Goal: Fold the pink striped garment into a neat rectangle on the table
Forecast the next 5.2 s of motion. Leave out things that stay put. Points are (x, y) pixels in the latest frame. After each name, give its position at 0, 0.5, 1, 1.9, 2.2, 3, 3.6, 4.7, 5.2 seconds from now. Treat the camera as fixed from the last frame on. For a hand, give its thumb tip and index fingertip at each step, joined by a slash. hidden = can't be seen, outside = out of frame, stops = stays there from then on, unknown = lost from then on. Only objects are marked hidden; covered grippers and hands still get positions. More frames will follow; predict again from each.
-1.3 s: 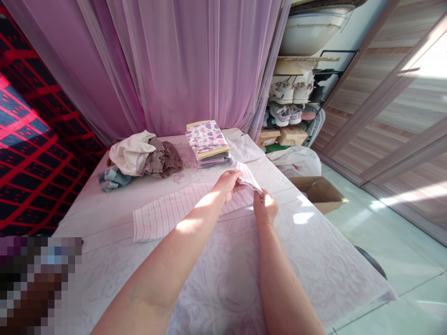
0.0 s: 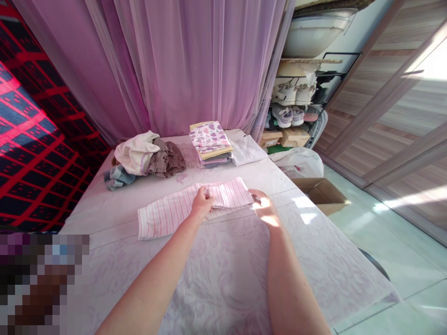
left hand: (213, 199)/(207, 187) (209, 201)/(204, 187) (227, 205)/(225, 192) (217, 212)/(214, 197) (209, 200)/(206, 197) (204, 196)/(202, 190) (223, 206)/(221, 193) (217, 216)/(213, 197) (213, 222)/(213, 205)
right hand: (255, 204)/(247, 191) (253, 202)/(244, 196) (230, 194)/(224, 184) (234, 196)/(230, 192) (239, 196)/(234, 191) (241, 195)/(243, 186) (231, 196)/(232, 186) (244, 199)/(246, 188) (227, 209)/(223, 201)

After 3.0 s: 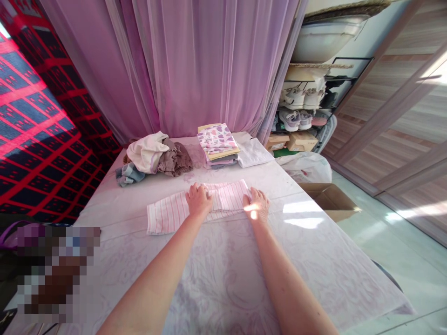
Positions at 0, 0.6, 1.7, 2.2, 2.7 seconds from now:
left hand: (210, 196)/(208, 190) (229, 207)/(227, 194) (222, 216)/(218, 197) (219, 221)/(219, 205) (213, 221)/(217, 209)
right hand: (246, 196)/(249, 188) (236, 197)/(238, 187) (250, 201)/(251, 190) (232, 209)/(229, 202) (250, 203)/(254, 202)

